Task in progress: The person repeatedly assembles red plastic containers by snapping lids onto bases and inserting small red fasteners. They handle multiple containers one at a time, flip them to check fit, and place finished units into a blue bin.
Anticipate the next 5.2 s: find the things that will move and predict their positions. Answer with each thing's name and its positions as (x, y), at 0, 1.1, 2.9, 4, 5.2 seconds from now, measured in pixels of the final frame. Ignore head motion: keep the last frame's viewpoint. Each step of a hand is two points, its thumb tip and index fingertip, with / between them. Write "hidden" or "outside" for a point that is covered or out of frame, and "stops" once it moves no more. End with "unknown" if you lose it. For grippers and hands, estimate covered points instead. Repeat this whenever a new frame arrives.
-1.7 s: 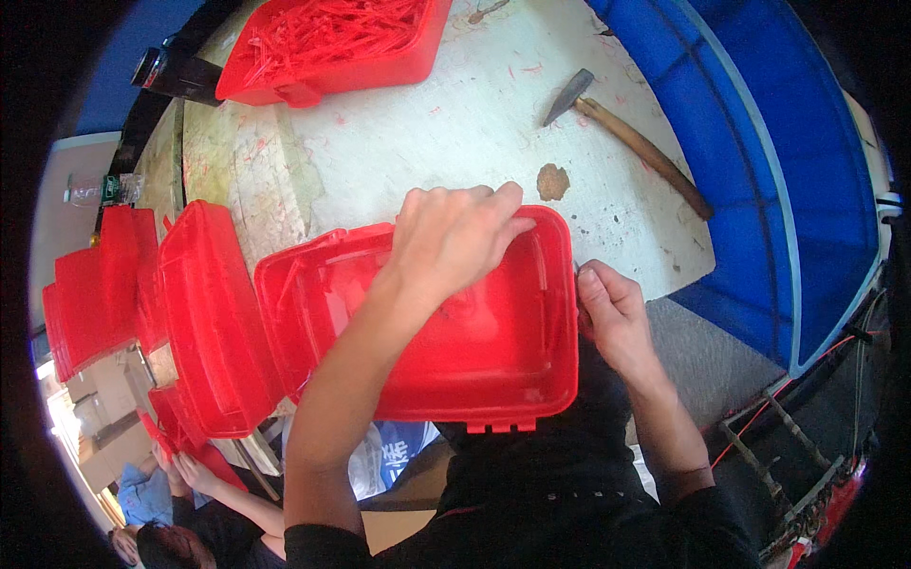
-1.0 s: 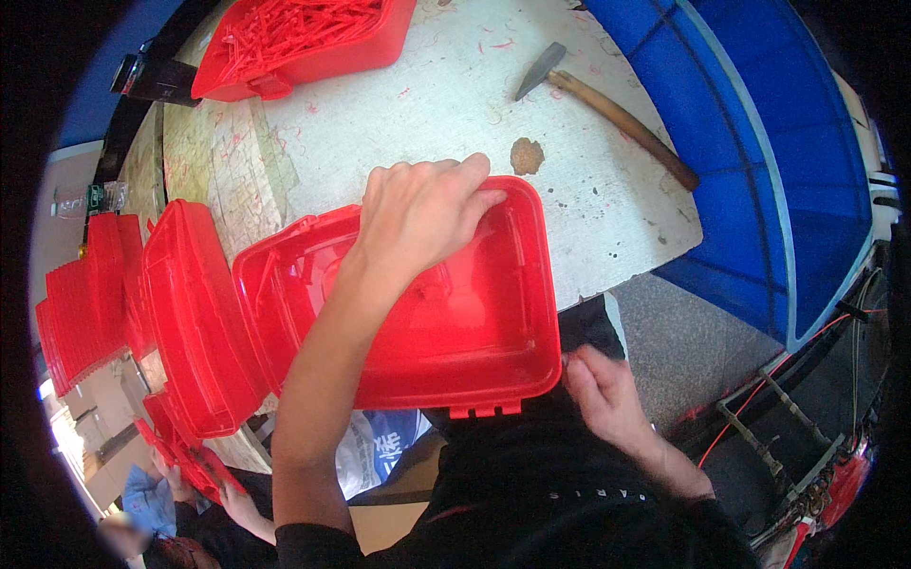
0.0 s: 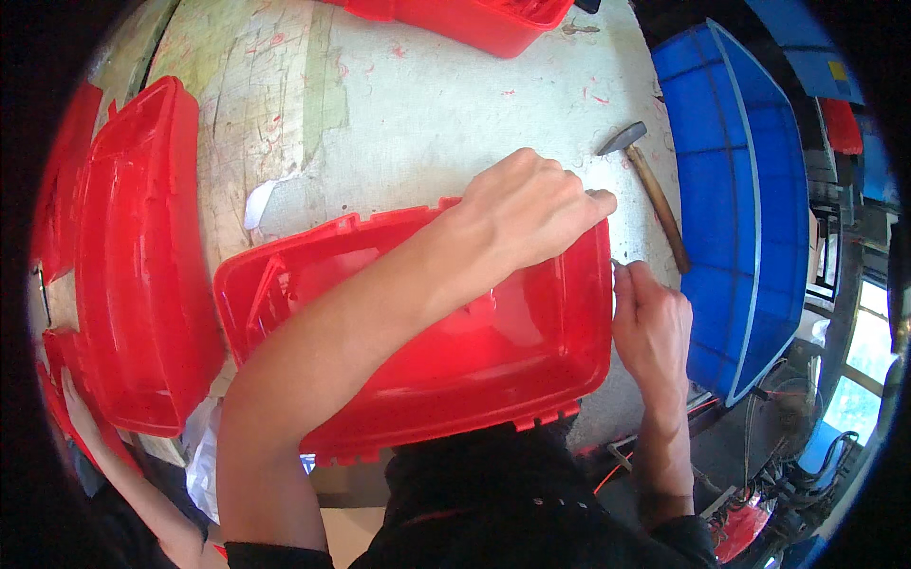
red plastic toolbox lid: (427, 330) (425, 322) (408, 314) (428, 320) (433, 322)
yellow-handled trimming knife: (616, 266) (605, 316) (607, 255) (620, 272) (627, 363)
left hand: (563, 205)/(589, 198) (555, 218)/(580, 199) (511, 222)/(465, 190) (574, 224)/(581, 190) (580, 212)/(563, 200)
right hand: (619, 273)/(626, 291) (596, 329)/(608, 332) (593, 257)/(579, 286) (619, 283)/(621, 291) (622, 369)/(627, 375)

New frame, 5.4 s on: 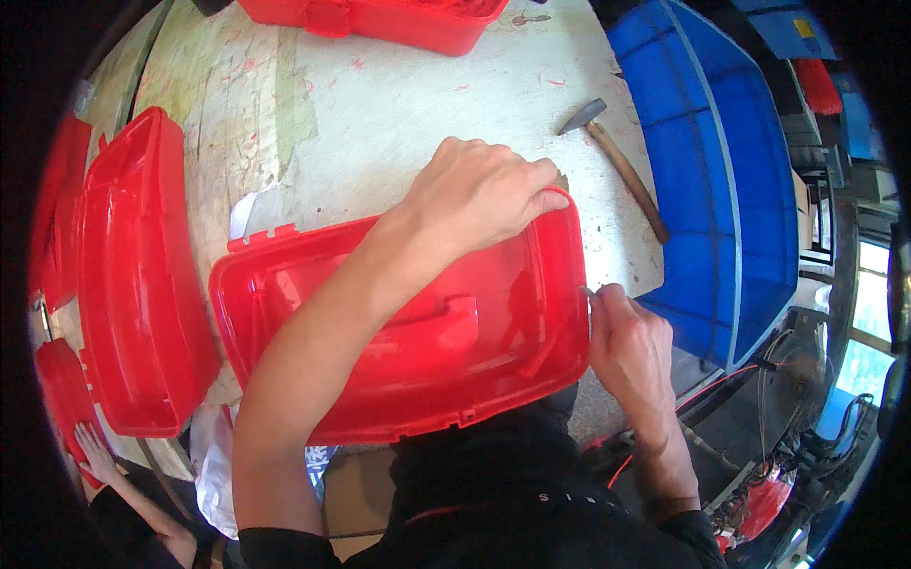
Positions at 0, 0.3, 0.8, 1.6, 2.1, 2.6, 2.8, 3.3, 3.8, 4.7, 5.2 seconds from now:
red plastic toolbox lid: (416, 324) (418, 328) (412, 321) (385, 231) (432, 193) (432, 193) (432, 193) (432, 193) (432, 193) (366, 286) (416, 324)
yellow-handled trimming knife: (589, 294) (597, 312) (595, 289) hidden hidden (627, 240) (622, 258) (614, 234) stops
red plastic carry handle: hidden hidden hidden hidden hidden hidden hidden (230, 414) (365, 533) (519, 331) (583, 307)
left hand: (554, 196)/(525, 187) (555, 190)/(525, 187) (547, 204)/(524, 185) (543, 390)/(613, 378) (202, 441)/(210, 439) (267, 398)/(264, 397) (265, 402)/(262, 401) (243, 441)/(240, 439) (333, 555)/(323, 544) (222, 229)/(231, 204) (366, 201)/(354, 156)
right hand: (596, 306)/(604, 315) (601, 321)/(609, 327) (582, 311)/(599, 309) (604, 239)/(594, 232) (598, 199)/(602, 171) (646, 245)/(648, 219) (639, 282)/(639, 260) (568, 329)/(562, 323) (385, 488)/(337, 462) (501, 346)/(502, 325) (587, 335)/(567, 339)

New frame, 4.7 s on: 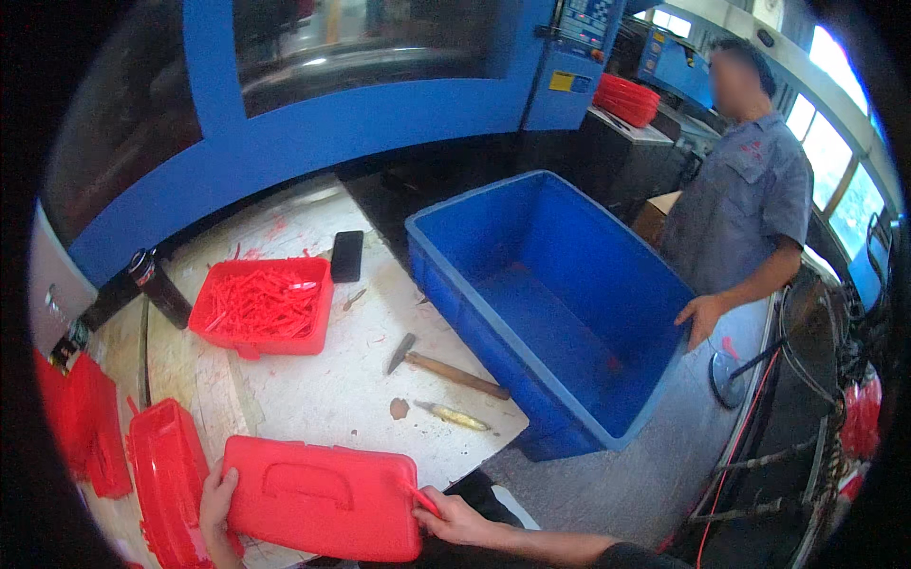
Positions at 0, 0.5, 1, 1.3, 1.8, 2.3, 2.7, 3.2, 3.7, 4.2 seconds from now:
red plastic toolbox lid: (322, 496) (355, 512) (385, 513) (383, 508) (339, 517) (394, 505) (402, 502) (294, 475) (332, 487) (358, 493)
red plastic carry handle: (426, 501) (405, 469) (399, 498) (410, 488) (510, 445) (459, 416) (504, 419) (440, 464) (406, 486) (393, 500)
left hand: (232, 470)/(235, 458) (290, 448)/(287, 427) (333, 446)/(331, 425) (337, 447)/(330, 423) (275, 473)/(254, 419) outside (346, 461)/(348, 455) (240, 511)/(256, 490) (283, 525)/(301, 507) (341, 554)/(340, 530)
right hand: (413, 513)/(414, 501) (413, 483)/(412, 490) (406, 506)/(403, 515) (418, 495)/(412, 505) (520, 456)/(497, 463) (459, 435)/(456, 422) (487, 430)/(486, 426) (449, 469)/(428, 464) (399, 474)/(394, 483) (390, 509)/(397, 514)

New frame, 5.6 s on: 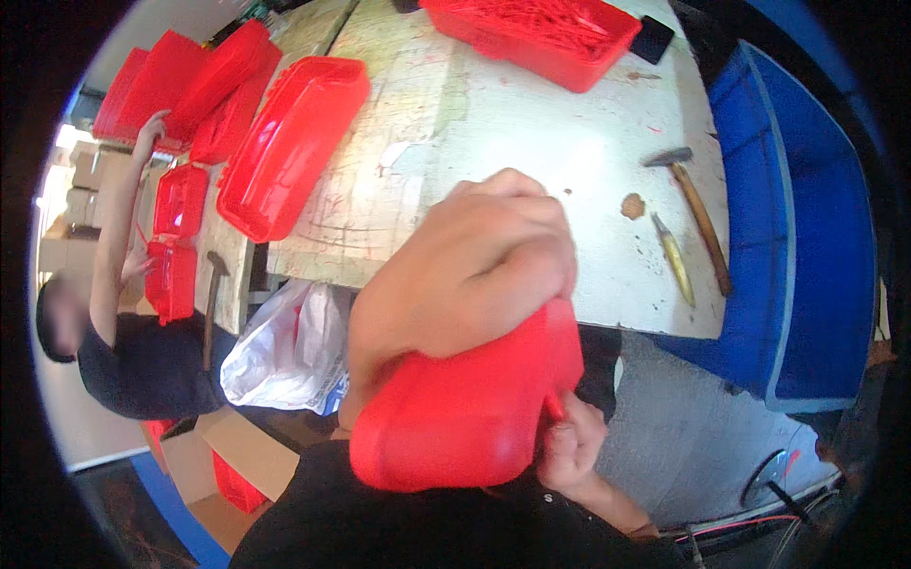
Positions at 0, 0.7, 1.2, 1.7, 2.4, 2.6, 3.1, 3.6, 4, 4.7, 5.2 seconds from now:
red plastic toolbox lid: (470, 391) (474, 314) (462, 299) (466, 280) (474, 275) (475, 275) (472, 275) (468, 274) (471, 275) (219, 103) (276, 140)
yellow-handled trimming knife: (673, 259) (673, 259) (673, 259) (665, 251) (553, 287) (551, 292) (554, 293) (553, 312) (563, 360) (606, 231) (648, 224)
red plastic carry handle: (555, 407) (544, 374) (434, 299) (496, 295) (534, 301) (536, 302) (541, 301) (541, 305) (543, 306) hidden hidden
left hand: (540, 286)/(543, 288) (347, 206)/(409, 174) (367, 286)/(414, 261) (395, 243)/(429, 227) (439, 268)/(469, 253) (446, 272)/(475, 254) (447, 277)/(469, 251) (442, 283)/(459, 254) (440, 288)/(454, 259) (302, 109)/(294, 103) (338, 132)/(334, 125)
right hand: (543, 418)/(541, 423) (534, 410)/(552, 381) (453, 365)/(449, 323) (661, 269)/(665, 260) (560, 295)/(559, 307) (558, 304)/(562, 314) (560, 304)/(564, 316) (558, 323)/(563, 333) (559, 363)/(566, 367) (605, 256)/(613, 237) (699, 316)/(702, 303)

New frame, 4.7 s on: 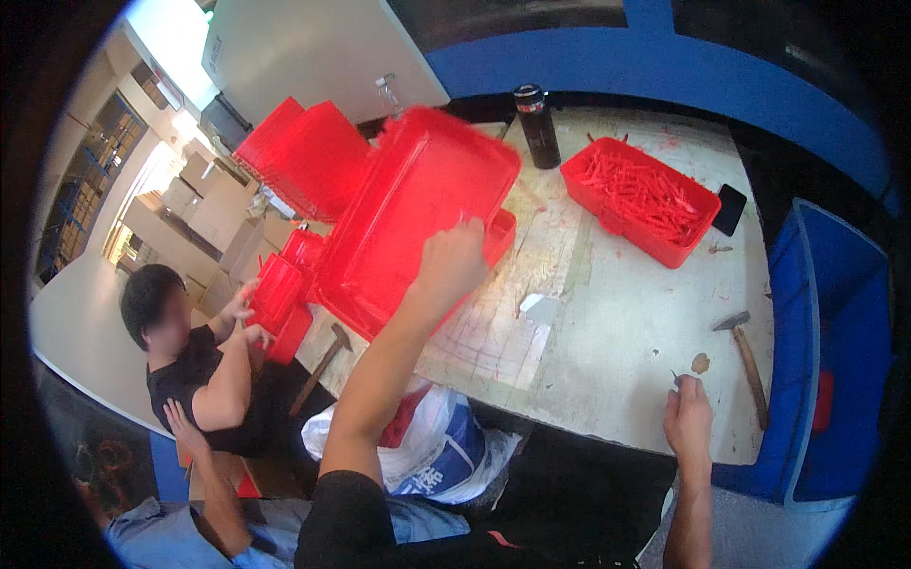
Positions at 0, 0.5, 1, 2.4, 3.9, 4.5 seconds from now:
red plastic toolbox lid: (416, 220) (431, 257) (429, 255) (433, 262) stops
yellow-handled trimming knife: (678, 381) (709, 366) stops
red plastic toolbox lid: (823, 401) (823, 401) (823, 401) (804, 407) (602, 385) (602, 385)
left hand: (476, 250)/(470, 242) (484, 268)/(477, 259) (497, 204)/(489, 214) (481, 212)/(479, 195) (497, 352)/(496, 338) (625, 337)/(627, 300)
right hand: (674, 401)/(682, 386) (738, 443)/(741, 433) (705, 439)/(706, 431) (764, 438)/(778, 399) (670, 219)/(671, 212) (714, 287)/(708, 276)

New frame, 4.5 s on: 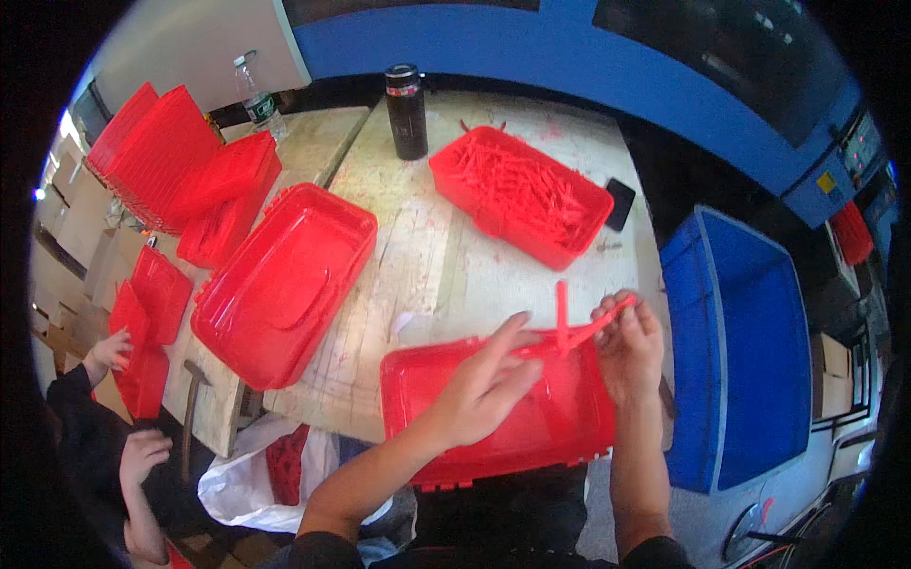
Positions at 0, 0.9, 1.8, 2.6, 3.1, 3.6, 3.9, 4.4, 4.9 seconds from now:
red plastic toolbox lid: (498, 408) (486, 402) (537, 453) (538, 455) stops
small red plastic fastener strip: (595, 323) (652, 450) (569, 359) (573, 375) (580, 377) (578, 391) (569, 391) (568, 375) (571, 386)
left hand: (529, 372)/(524, 326) (574, 342)/(577, 329) (551, 350)/(556, 342) (563, 371)/(568, 353) (570, 374)/(567, 365) (559, 381)/(558, 374) (553, 387)/(556, 376) (551, 380)/(578, 367) (544, 390)/(591, 365)
right hand: (626, 307)/(618, 294) (649, 457)/(645, 453) (574, 372)/(580, 373) (575, 385)/(573, 386) (588, 383)/(582, 382) (587, 390)/(577, 403) (576, 392)/(567, 398) stops

